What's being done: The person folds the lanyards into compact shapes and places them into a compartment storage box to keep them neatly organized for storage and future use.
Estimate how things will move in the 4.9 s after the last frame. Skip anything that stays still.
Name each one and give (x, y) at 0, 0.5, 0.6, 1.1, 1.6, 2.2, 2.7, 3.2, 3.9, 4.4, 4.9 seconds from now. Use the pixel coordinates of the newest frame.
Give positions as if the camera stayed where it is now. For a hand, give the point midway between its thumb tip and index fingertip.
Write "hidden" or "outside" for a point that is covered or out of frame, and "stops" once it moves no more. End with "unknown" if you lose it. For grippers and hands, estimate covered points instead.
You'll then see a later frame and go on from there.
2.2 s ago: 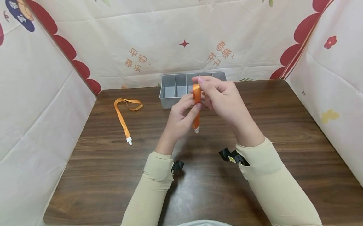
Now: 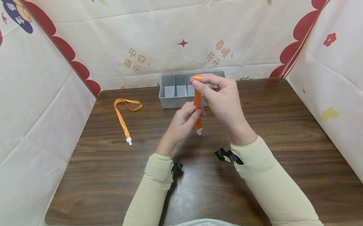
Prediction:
left hand: (208, 113) (210, 115) (211, 116) (212, 114) (211, 115) (214, 123) (211, 119) (211, 115) (213, 116) (205, 112) (212, 113)
right hand: (197, 82) (202, 78) (201, 79) (200, 83) (203, 83) (212, 80) (214, 74) (214, 71) (209, 80) (212, 79) (206, 79)

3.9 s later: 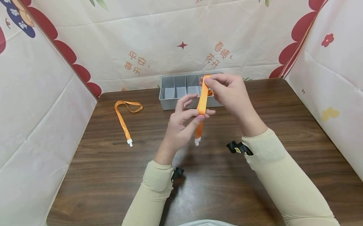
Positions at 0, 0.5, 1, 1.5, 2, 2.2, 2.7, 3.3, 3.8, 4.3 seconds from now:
orange lanyard with white clip: (202, 105) (196, 102) (201, 102) (202, 102) (201, 102) (202, 104) (200, 101) (198, 100) (197, 98) (199, 96)
left hand: (212, 117) (204, 113) (211, 114) (209, 106) (207, 104) (211, 110) stops
right hand: (208, 81) (211, 81) (205, 81) (203, 86) (202, 85) (202, 84) (200, 84) (201, 85) (201, 83) (201, 79)

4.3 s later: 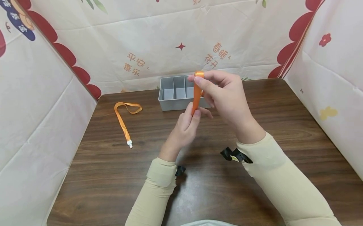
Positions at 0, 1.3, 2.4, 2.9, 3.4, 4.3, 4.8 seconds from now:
orange lanyard with white clip: (197, 97) (186, 117) (183, 110) (184, 110) (187, 111) stops
left hand: (209, 110) (196, 105) (194, 92) (195, 95) (195, 97) (199, 98) (199, 98)
right hand: (199, 80) (195, 109) (190, 123) (192, 120) (200, 111) (196, 115) (197, 117)

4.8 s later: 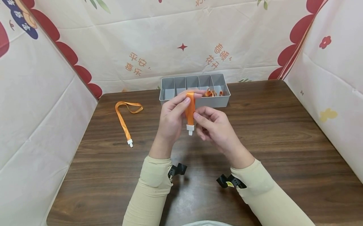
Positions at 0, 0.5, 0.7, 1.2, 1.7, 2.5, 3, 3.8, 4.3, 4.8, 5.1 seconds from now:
orange lanyard with white clip: (190, 111) (191, 110) (191, 109) (192, 109) (195, 107) (193, 108) (194, 106) (191, 105) (191, 106) (194, 104) (199, 104)
left hand: (201, 98) (201, 93) (201, 93) (202, 93) (205, 95) (204, 94) (204, 96) (201, 95) (202, 97) (204, 104) (207, 106)
right hand: (199, 117) (198, 118) (199, 116) (197, 117) (200, 114) (198, 114) (201, 116) (200, 117) (200, 118) (202, 115) (205, 105)

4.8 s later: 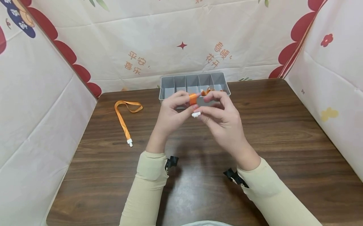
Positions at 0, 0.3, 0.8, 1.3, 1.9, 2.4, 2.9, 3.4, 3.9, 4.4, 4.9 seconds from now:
orange lanyard with white clip: (194, 104) (199, 103) (200, 103) (202, 101) (201, 102) (203, 104) (200, 106) (197, 109) (196, 103) (196, 80) (195, 77)
left hand: (205, 103) (207, 106) (209, 106) (209, 102) (209, 105) (207, 106) (207, 106) (203, 107) (202, 101) (176, 90) (173, 88)
right hand: (202, 114) (205, 104) (207, 97) (209, 94) (208, 99) (209, 103) (210, 106) (204, 110) (204, 101) (204, 79) (201, 75)

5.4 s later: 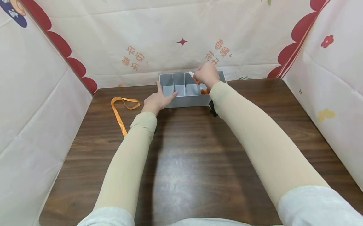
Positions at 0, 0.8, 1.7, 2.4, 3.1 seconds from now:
orange lanyard with white clip: (196, 79) hidden (191, 92) stops
left hand: (173, 86) (173, 86) (173, 87) (173, 87) (163, 84)
right hand: (203, 80) (194, 87) (199, 90) (200, 92) (189, 86)

